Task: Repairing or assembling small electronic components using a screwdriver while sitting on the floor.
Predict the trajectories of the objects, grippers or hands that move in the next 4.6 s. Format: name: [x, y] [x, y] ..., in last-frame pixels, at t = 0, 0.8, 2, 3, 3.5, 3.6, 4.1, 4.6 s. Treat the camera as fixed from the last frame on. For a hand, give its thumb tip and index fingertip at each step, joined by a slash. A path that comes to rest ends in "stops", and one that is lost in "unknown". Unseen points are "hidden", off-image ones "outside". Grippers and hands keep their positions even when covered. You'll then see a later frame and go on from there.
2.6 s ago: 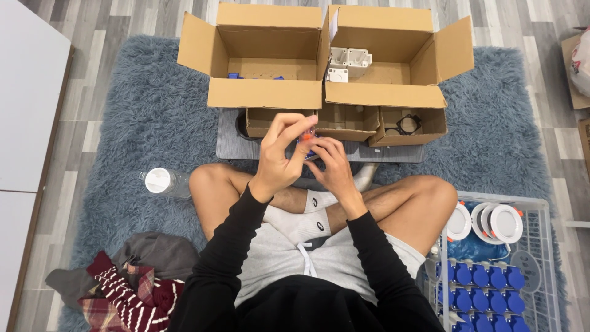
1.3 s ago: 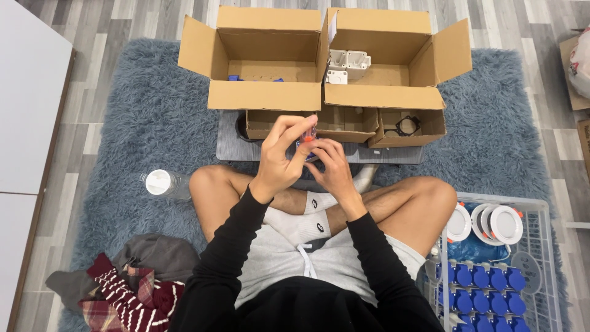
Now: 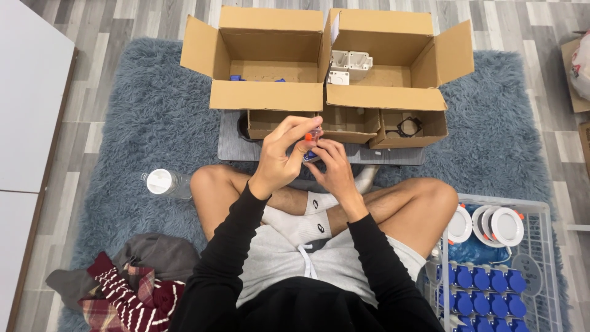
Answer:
orange-handled screwdriver: [311, 136] [313, 134] [310, 217] [322, 279] [320, 272] stops
white socket box with blue lid: [312, 154] [311, 153] [312, 149] [327, 164] [317, 200] [315, 203] [310, 208] [310, 205]
left hand: [317, 141]/[323, 120] [316, 137]/[325, 118] [318, 224]/[323, 190] [317, 296]/[332, 278] [293, 202]/[306, 194] [295, 202]/[309, 193] [295, 201]/[306, 191] [309, 219]/[301, 187]
right hand: [306, 162]/[312, 150] [304, 161]/[312, 147] [301, 157]/[311, 146] [320, 174]/[336, 155] [317, 211]/[330, 189] [312, 216]/[325, 191] [307, 225]/[315, 200] [314, 217]/[320, 188]

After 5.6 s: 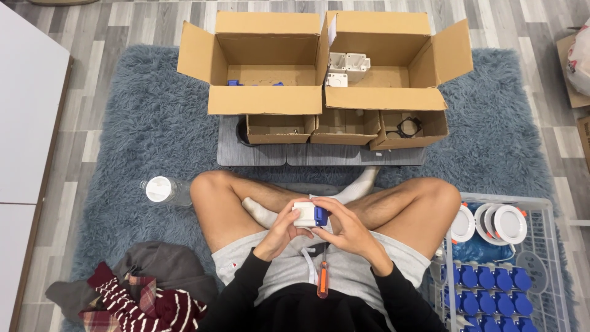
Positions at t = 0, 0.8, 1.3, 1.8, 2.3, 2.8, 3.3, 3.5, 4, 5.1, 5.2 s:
white socket box with blue lid: [310, 215] [311, 218] [315, 213] [314, 218] [315, 217] [316, 221] [316, 220] [317, 217] [317, 223] stops
left hand: [297, 208]/[309, 197] [298, 209]/[311, 200] [319, 232]/[311, 197] [303, 210]/[314, 202] [318, 233]/[316, 208] [320, 238]/[317, 209] [314, 226]/[308, 193] [317, 231]/[310, 196] [308, 215]/[316, 202] [325, 243]/[321, 209] [325, 243]/[321, 209]
right hand: [314, 229]/[313, 202] [312, 230]/[310, 206] [321, 221]/[320, 198] [317, 232]/[314, 211] [326, 220]/[320, 202] [320, 228]/[318, 206] [318, 234]/[317, 207] [319, 230]/[321, 198] stops

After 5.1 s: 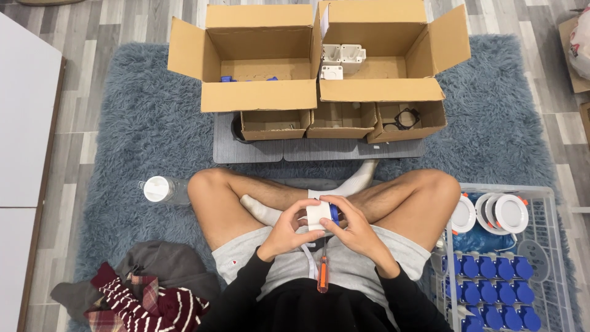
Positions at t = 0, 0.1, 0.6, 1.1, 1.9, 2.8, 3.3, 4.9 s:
white socket box with blue lid: [321, 216] [321, 216] [322, 215] [321, 210] [325, 213] [363, 220] [346, 221] hidden
left hand: [325, 237]/[320, 202] [325, 237]/[320, 202] [320, 222]/[317, 198] [323, 231]/[316, 196] [327, 233]/[323, 200] [346, 243]/[350, 208] [340, 243]/[336, 202] [340, 233]/[341, 219]
right hand: [321, 222]/[319, 199] [320, 222]/[319, 198] [323, 224]/[322, 199] [330, 215]/[326, 196] [333, 215]/[330, 193] [369, 228]/[378, 199] [349, 238]/[356, 206] unknown

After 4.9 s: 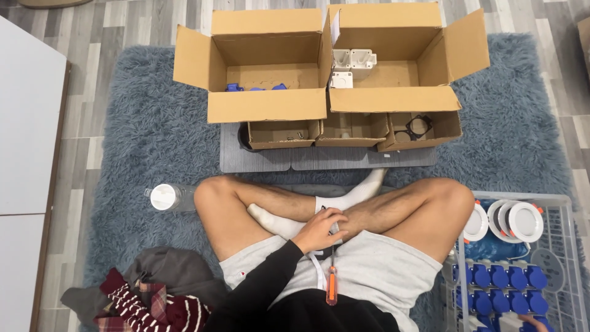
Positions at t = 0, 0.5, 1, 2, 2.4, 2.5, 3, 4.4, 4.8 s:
blue socket cover: [233, 88] [233, 88] [233, 88] [233, 88] [233, 88] [233, 88] [233, 88] [241, 84] [251, 73]
left hand: [345, 235]/[346, 221] [343, 234]/[345, 220] [343, 234]/[343, 221] [342, 228]/[343, 211] [341, 225]/[342, 209] [342, 226]/[343, 209] [349, 230]/[355, 209] [231, 91]/[234, 81] [255, 86]/[250, 59]

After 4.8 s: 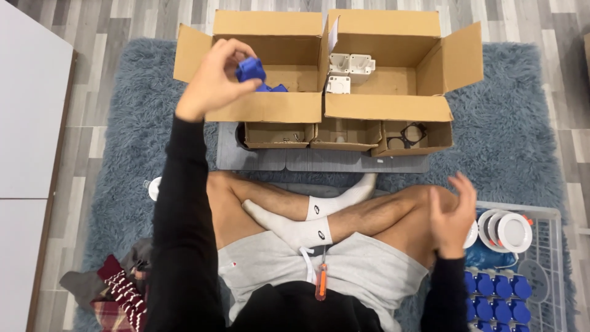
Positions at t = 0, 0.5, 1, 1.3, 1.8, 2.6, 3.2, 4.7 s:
blue socket cover: [251, 72] [280, 158] [300, 177] [310, 174] [312, 173] [314, 173] [317, 173] [315, 165]
black ring gasket: [413, 134] hidden hidden hidden hidden [404, 143] [373, 160] [315, 164]
left hand: [254, 85]/[251, 58] [275, 167]/[289, 137] [309, 196]/[308, 162] [315, 189]/[318, 162] [318, 189]/[318, 157] [321, 187]/[315, 161] [324, 187]/[317, 166] [309, 175]/[309, 173]
right hand: [431, 192]/[446, 181] [398, 135]/[402, 137] [392, 133]/[408, 132] [400, 142]/[412, 139] [403, 145]/[411, 137] [410, 144]/[412, 137] [386, 165]/[386, 158] [324, 177]/[322, 176]

